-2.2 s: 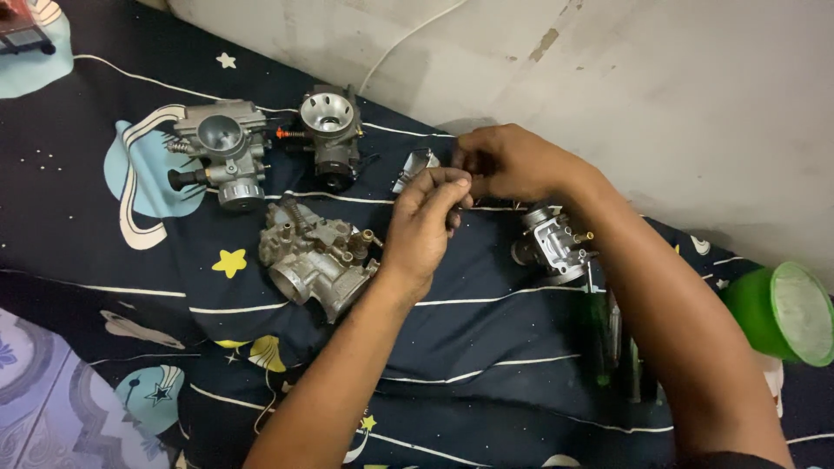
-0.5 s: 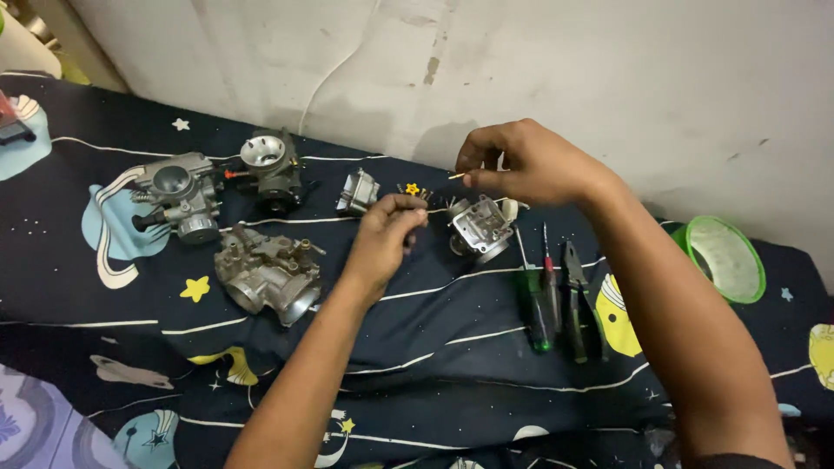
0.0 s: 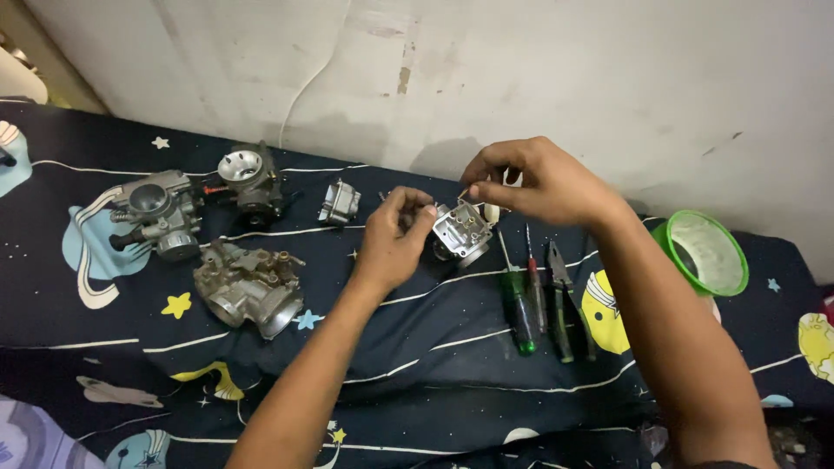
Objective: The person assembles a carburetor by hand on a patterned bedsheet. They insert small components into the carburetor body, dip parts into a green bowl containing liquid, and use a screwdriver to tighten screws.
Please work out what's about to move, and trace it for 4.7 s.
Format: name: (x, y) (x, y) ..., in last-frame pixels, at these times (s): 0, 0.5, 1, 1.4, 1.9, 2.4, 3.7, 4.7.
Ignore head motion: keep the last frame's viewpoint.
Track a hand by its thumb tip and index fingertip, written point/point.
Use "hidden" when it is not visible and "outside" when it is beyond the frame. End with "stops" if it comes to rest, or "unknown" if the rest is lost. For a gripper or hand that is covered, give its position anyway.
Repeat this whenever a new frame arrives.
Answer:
small brass jet: (463, 194) (476, 196) (479, 198) (474, 200) (471, 206) (459, 208) (465, 216) (466, 218)
left hand: (432, 210)/(431, 203) (444, 191)/(440, 187) (451, 197)/(452, 194) (454, 209)/(457, 202) (468, 240)/(457, 208) (467, 280)/(456, 203) (457, 278)/(450, 206) (450, 271)/(447, 207)
right hand: (471, 195)/(469, 191) (483, 198)/(480, 190) (481, 203)/(479, 199) (478, 201)/(473, 199) (477, 206)/(472, 207) (482, 208)/(477, 221) (461, 216)/(467, 215) (452, 223)/(466, 209)

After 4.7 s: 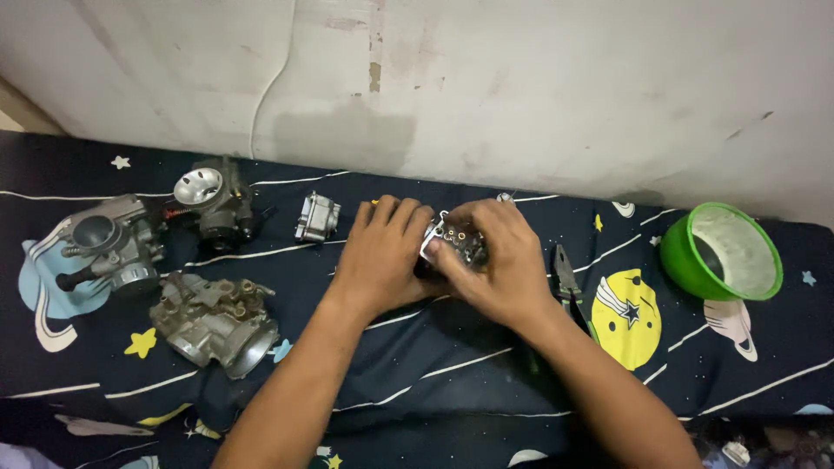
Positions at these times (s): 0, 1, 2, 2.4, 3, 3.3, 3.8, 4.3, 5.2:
right hand: (432, 243)/(447, 225) (445, 236)/(447, 234) stops

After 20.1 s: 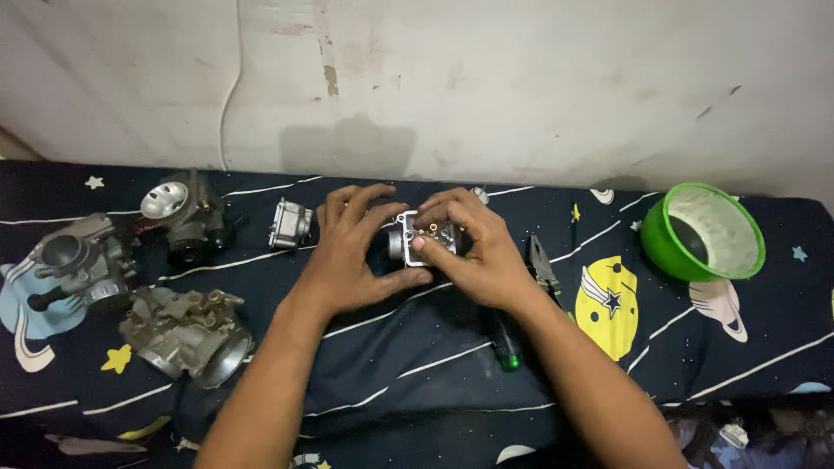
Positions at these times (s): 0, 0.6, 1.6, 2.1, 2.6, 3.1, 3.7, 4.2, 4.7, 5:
open silver carburetor body: (422, 238) (422, 237) (406, 235) (401, 236) (402, 242) (402, 245) (360, 213) (323, 194) (305, 188) (285, 182)
left hand: (428, 284)/(409, 211) (427, 280)/(407, 212) (410, 271)/(392, 213) (398, 271)/(386, 214) (408, 282)/(395, 216) (413, 290)/(397, 220) (386, 243)/(352, 189) (353, 203)/(304, 176) (328, 185)/(275, 169) (308, 176)/(255, 172)
right hand: (413, 239)/(419, 229) (422, 239)/(426, 226) (432, 228)/(422, 215) (434, 221)/(427, 210) (433, 227)/(425, 211) (433, 238)/(421, 223) (446, 241)/(437, 220) (441, 247)/(432, 228) stops

